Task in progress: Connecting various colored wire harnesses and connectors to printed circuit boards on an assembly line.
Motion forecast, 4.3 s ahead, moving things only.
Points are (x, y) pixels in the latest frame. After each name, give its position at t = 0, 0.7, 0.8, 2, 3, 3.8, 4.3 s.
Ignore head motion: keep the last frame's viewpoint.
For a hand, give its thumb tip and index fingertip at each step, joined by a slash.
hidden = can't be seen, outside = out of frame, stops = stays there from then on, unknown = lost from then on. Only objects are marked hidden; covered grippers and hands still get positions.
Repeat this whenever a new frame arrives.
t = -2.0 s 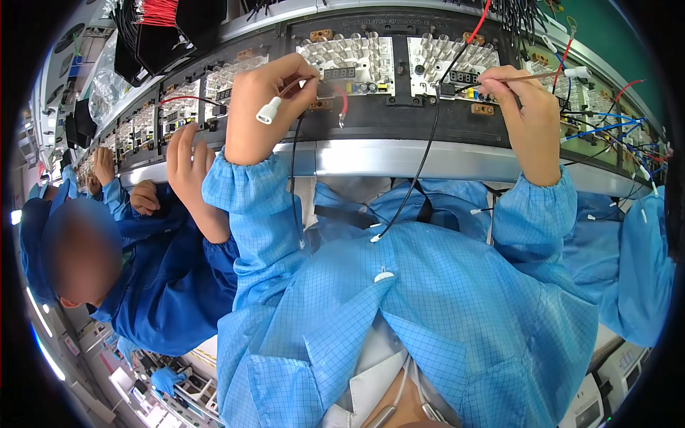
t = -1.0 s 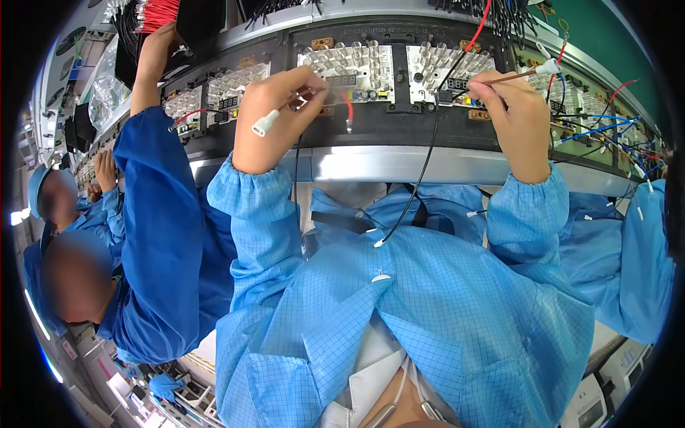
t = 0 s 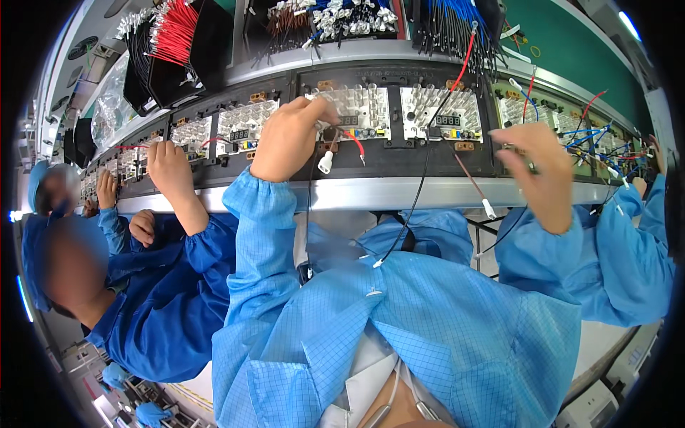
left hand: (303, 124)/(329, 114) (252, 15)/(251, 15) outside outside outside unknown
right hand: (506, 154)/(503, 135) outside outside outside outside outside outside

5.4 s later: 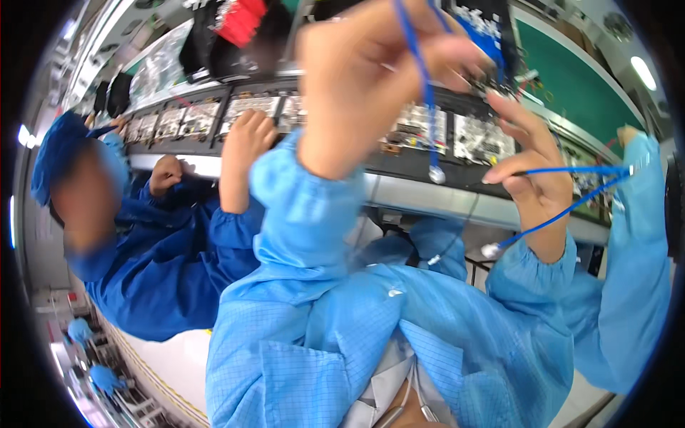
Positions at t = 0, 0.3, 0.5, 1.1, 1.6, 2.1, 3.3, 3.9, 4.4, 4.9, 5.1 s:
V-shaped blue wire harness: (412, 37) (398, 32) (381, 23) (394, 23) (449, 57) (437, 77) (429, 88) (412, 92) (407, 96) (387, 102) (396, 91)
V-shaped blue wire harness: (619, 172) (630, 167) (621, 125) (662, 262) (660, 276) (657, 249) (566, 164) (552, 148) (543, 140) (524, 153) (517, 125)
left hand: (461, 44)/(453, 46) (496, 105)/(476, 103) (487, 100)/(482, 93) (383, 56)/(382, 61) (424, 118)/(417, 111) (411, 129)/(406, 121) (401, 138)/(395, 131) (392, 136)/(396, 130) (392, 139)/(398, 132) (393, 140)/(399, 134) (397, 139)/(404, 129)
right hand: (507, 173)/(495, 171) (519, 173)/(507, 174) (513, 155)/(497, 163) (618, 231)/(619, 221) (620, 243)/(619, 226) (611, 227)/(607, 208) (520, 166)/(514, 164) (514, 161)/(506, 161) (511, 158)/(505, 159) (528, 163)/(516, 144) (563, 106)/(547, 87)

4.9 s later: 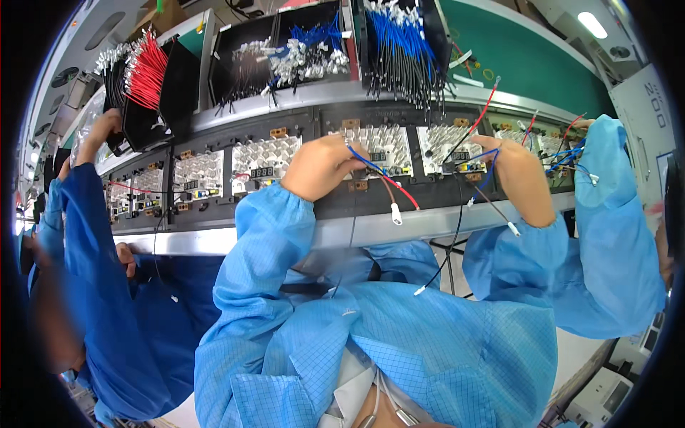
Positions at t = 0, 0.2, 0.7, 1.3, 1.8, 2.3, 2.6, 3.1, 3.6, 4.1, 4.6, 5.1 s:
V-shaped blue wire harness: (354, 153) (366, 145) stops
V-shaped blue wire harness: (497, 151) (486, 130) stops
blue wire with white connector: hidden hidden hidden hidden (350, 56) (312, 96) (359, 80) (371, 98) (357, 112) (374, 137) (377, 149) (385, 148)
blue wire with white connector: hidden hidden hidden hidden hidden hidden (614, 188) (607, 220) (595, 208) (588, 201) (581, 196) (581, 191)
left hand: (356, 165)/(361, 158) (361, 165)/(366, 153) (362, 162)/(374, 140) (337, 137)/(349, 114) (377, 92)/(378, 52) (308, 45)/(309, 35) (361, 91)/(364, 84) (371, 147)/(374, 142) (363, 150)/(372, 145) (365, 149)/(375, 144) (368, 151)/(374, 149) (370, 151)/(381, 148)
right hand: (499, 156)/(484, 139) (533, 99)/(514, 81) (417, 57)/(431, 48) outside/(453, 6) (374, 32)/(404, 49) (458, 11)/(456, 31) (646, 177)/(618, 158) (597, 219)/(586, 208) (579, 208)/(571, 197) (569, 199)/(562, 192) (563, 196)/(557, 188) (561, 189)/(554, 182)

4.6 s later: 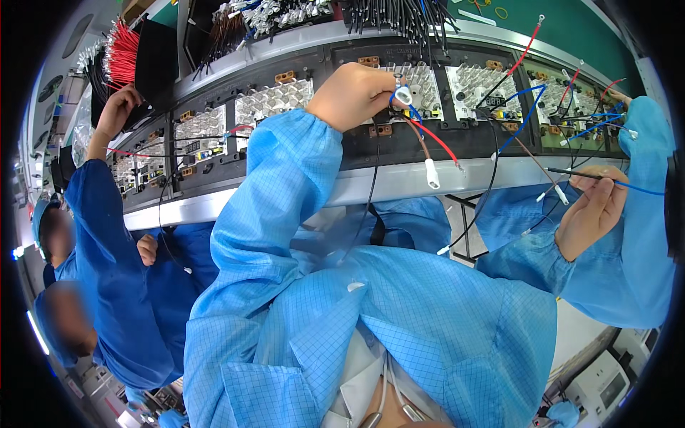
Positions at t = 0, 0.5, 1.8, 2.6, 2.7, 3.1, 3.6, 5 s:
blue wire with white connector: (402, 98) (412, 97) (461, 160) stops
blue wire with white connector: (626, 185) (627, 179) (569, 127) (567, 142) (574, 153) hidden hidden hidden
left hand: (390, 97)/(397, 95) (392, 98)/(405, 94) (355, 107)/(379, 93) (351, 127)/(378, 118) (351, 140)/(380, 131) (340, 195)/(356, 191) (322, 199)/(334, 198) (304, 222)/(305, 215)
right hand: (609, 179)/(603, 168) (607, 172)/(600, 160) (536, 117)/(528, 111) (538, 125)/(536, 122) (539, 132)/(538, 127) (595, 215)/(605, 197) unknown

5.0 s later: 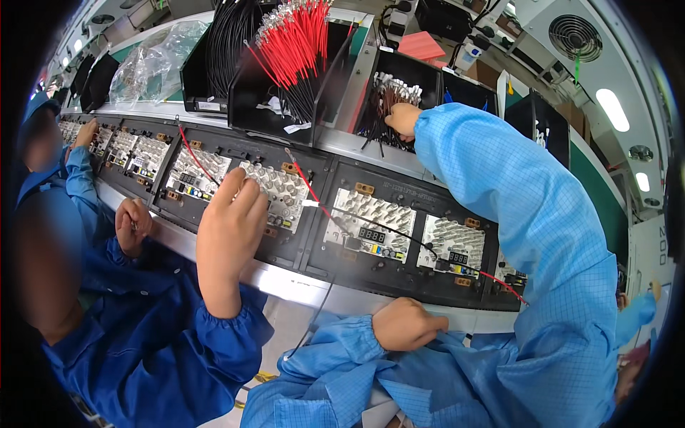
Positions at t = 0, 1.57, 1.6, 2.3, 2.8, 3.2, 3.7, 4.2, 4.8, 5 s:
brown wire with white connector: hidden (443, 321) (444, 322) (420, 333) (407, 321) (388, 325) (391, 342) (351, 361) (317, 345) (293, 330)
brown wire with white connector: hidden (472, 328) (473, 330) (444, 337) (428, 322) (400, 323) (428, 337) (470, 346) (413, 323) (443, 322)
left hand: (432, 332)/(437, 327) (416, 362)/(415, 355) (412, 363)/(411, 358) (398, 376)/(391, 374) (392, 370)/(395, 366) (393, 361)/(392, 351) (407, 374)/(402, 366) (367, 369)/(372, 368) (375, 355)/(370, 344) (349, 323)/(355, 319)
right hand: (383, 118)/(393, 122) (418, 364)/(432, 357) (415, 366)/(428, 358) (396, 371)/(397, 367) (391, 362)/(397, 361) (387, 360)/(399, 359) (396, 372)/(409, 370) (427, 375)/(427, 376) (380, 360)/(375, 359) (397, 353)/(388, 345)

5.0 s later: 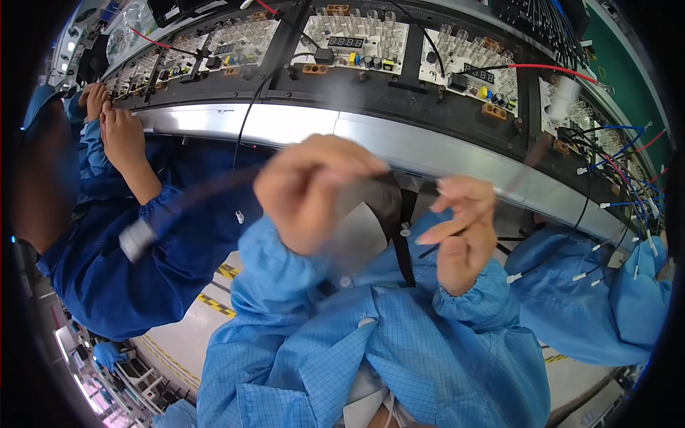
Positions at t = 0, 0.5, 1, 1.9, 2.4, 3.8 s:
brown wire with white connector: (241, 177) (274, 59) (270, 42) (278, 34) (292, 21) (290, 34)
brown wire with white connector: (514, 180) (582, 242) (582, 218) (578, 126) (542, 69) (498, 106)
left hand: (344, 167)/(356, 161) (321, 45)/(330, 39) (317, 36)/(325, 32) (323, 35)/(323, 34) (313, 28)/(315, 28) (305, 57)/(305, 55)
right hand: (437, 242)/(424, 232) (553, 254)/(533, 232) (563, 235)/(538, 217) (525, 100)/(520, 102) (493, 72)/(492, 70) (449, 227)/(444, 217)

